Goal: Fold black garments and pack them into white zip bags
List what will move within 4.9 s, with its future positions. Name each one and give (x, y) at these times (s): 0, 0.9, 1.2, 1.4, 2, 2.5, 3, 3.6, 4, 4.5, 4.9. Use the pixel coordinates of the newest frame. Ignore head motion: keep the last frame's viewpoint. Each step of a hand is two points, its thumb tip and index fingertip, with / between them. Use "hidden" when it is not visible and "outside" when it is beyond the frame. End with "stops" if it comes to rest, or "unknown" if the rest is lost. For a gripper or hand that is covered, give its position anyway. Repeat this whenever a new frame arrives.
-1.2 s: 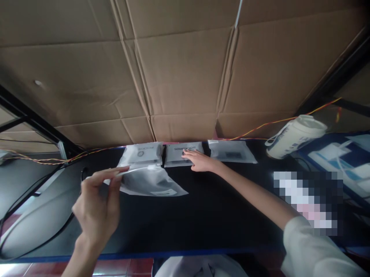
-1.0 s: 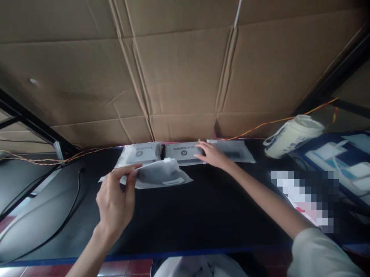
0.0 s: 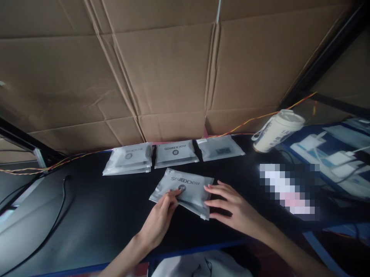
white ROCKBROS zip bag: (183, 192) (186, 190) (186, 191) (186, 189) (203, 190) (201, 198) (197, 205) (201, 195) (220, 190) (237, 193) (237, 192)
black garment: hidden hidden hidden hidden hidden hidden hidden (198, 201) (197, 201) (182, 186) (187, 183)
left hand: (176, 204)/(179, 207) (193, 211)/(201, 205) (199, 213)/(206, 208) (204, 218)/(209, 215) (172, 204)/(176, 204) (160, 197)/(162, 194) (171, 206)/(170, 207) (197, 209)/(188, 185) (197, 211)/(201, 194) (175, 191)/(174, 177) (206, 200)/(199, 182)
right hand: (215, 211)/(206, 206) (209, 206)/(204, 207) (209, 207)/(204, 208) (209, 209)/(203, 207) (229, 211)/(221, 211) (224, 227)/(220, 229) (202, 189)/(204, 180) (212, 174)/(212, 186) (231, 170)/(230, 177) (227, 181)/(228, 170) (221, 189)/(226, 170)

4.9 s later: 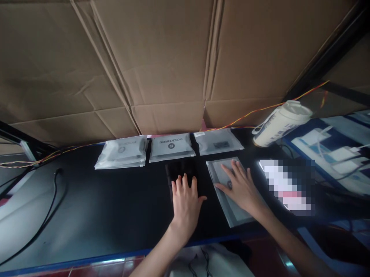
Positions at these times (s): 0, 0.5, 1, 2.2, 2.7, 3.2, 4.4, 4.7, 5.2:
white ROCKBROS zip bag: (232, 190) (241, 189) stops
black garment: (182, 178) (189, 183) (169, 196) (188, 189) (164, 192) (175, 195) (168, 203) (171, 204) (173, 201)
left hand: (200, 195)/(194, 177) (195, 197)/(197, 189) (138, 204)/(131, 201) (197, 181)/(197, 180) (115, 195)/(116, 194) (141, 182)/(139, 176) unknown
right hand: (217, 185)/(223, 165) (219, 184)/(224, 165) (220, 183)/(224, 166) (209, 190)/(208, 188) (206, 189)/(208, 187) (203, 174)/(204, 169) (215, 230)/(215, 229) (214, 235)/(212, 227) (200, 208)/(195, 181)

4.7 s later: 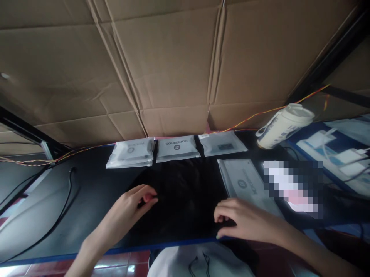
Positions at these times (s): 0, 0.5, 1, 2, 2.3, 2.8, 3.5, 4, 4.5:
left hand: (154, 201)/(156, 201) (169, 208)/(171, 185) (173, 185)/(172, 170) (185, 224)/(189, 196) (186, 231)/(188, 196) (184, 224)/(187, 193) (179, 227)/(181, 226) (178, 237)/(184, 230) (180, 213)/(179, 189)
right hand: (220, 232)/(218, 223) (205, 206)/(200, 181) (198, 178)/(198, 164) (203, 242)/(194, 192) (212, 245)/(197, 193) (212, 240)/(196, 195) (213, 233)/(208, 229) (219, 237)/(214, 231) (202, 214)/(198, 185)

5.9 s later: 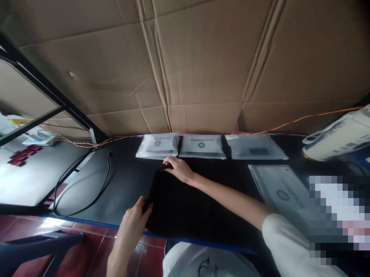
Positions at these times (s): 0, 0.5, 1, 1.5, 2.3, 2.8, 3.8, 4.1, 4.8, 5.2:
black garment: (199, 206) (200, 206) (200, 205) (200, 205) (201, 206) (200, 201) (209, 193) (201, 185) (197, 183) (195, 183)
left hand: (150, 203)/(149, 200) (154, 211)/(150, 205) (151, 198)/(149, 197) (149, 188)/(148, 189) (150, 190)/(148, 183) (181, 210)/(183, 191) (163, 212)/(167, 206) (170, 167)/(166, 172) (160, 178)/(157, 177) (154, 181)/(150, 180)
right hand: (163, 170)/(163, 166) (165, 167)/(163, 165) (163, 169)/(163, 166) (160, 171)/(163, 170) (165, 167)/(160, 163) (192, 205)/(192, 181) (277, 227)/(271, 218) (245, 159)/(245, 157) (238, 160)/(239, 159) (239, 160)/(239, 158)

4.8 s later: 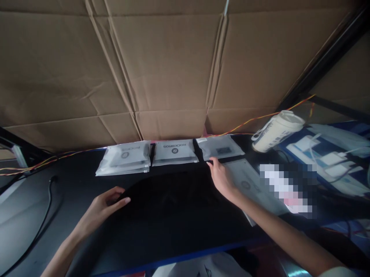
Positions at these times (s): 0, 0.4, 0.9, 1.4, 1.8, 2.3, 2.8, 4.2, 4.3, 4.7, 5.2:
black garment: (173, 194) (171, 195) (171, 195) (170, 198) (168, 198) (167, 205) (165, 205) (193, 190) (192, 192) (192, 188) (182, 192)
left hand: (129, 199)/(126, 197) (121, 204)/(116, 204) (121, 201)/(117, 200) (125, 199)/(121, 204) (123, 203)/(120, 204) (119, 218)/(117, 225) (118, 214)/(112, 209) (194, 198)/(204, 189) (194, 198)/(204, 189) (184, 181)/(190, 176) (173, 172)/(175, 170)
right hand: (209, 163)/(210, 161) (210, 162)/(210, 161) (209, 163)/(210, 160) (189, 189)/(189, 173) (189, 195)/(191, 175) (194, 192)/(197, 173) (167, 207)/(178, 180) (225, 193)/(230, 191) (222, 194)/(229, 194) (214, 186)/(215, 182) (188, 216)/(174, 210)

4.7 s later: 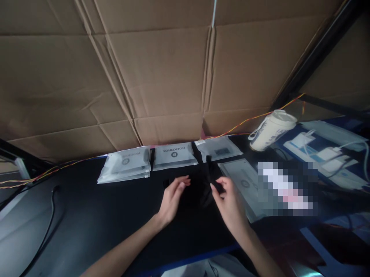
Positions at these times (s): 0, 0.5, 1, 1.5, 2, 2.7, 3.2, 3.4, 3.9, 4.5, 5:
white ROCKBROS zip bag: (246, 185) (246, 185) (246, 185) (246, 185) (246, 185) (248, 186) (233, 187) (226, 188) (226, 192) (234, 198) (236, 198)
black garment: (192, 191) (182, 195) (187, 197) (183, 194) (188, 192) (196, 192) (223, 212) (221, 216) (221, 228) (223, 227) hidden
left hand: (184, 184)/(190, 179) (173, 176)/(175, 174) (178, 192)/(182, 190) (177, 194)/(180, 191) (186, 199)/(191, 188) (187, 197)/(194, 183) (212, 215)/(228, 205) (214, 224)/(234, 222) (212, 226)/(234, 224) (215, 216)/(229, 206) (218, 212)/(223, 214)
right hand: (213, 187)/(215, 184) (190, 219)/(175, 213) (196, 203)/(197, 194) (188, 200)/(189, 195) (200, 195)/(192, 191) (240, 193)/(234, 191) unknown

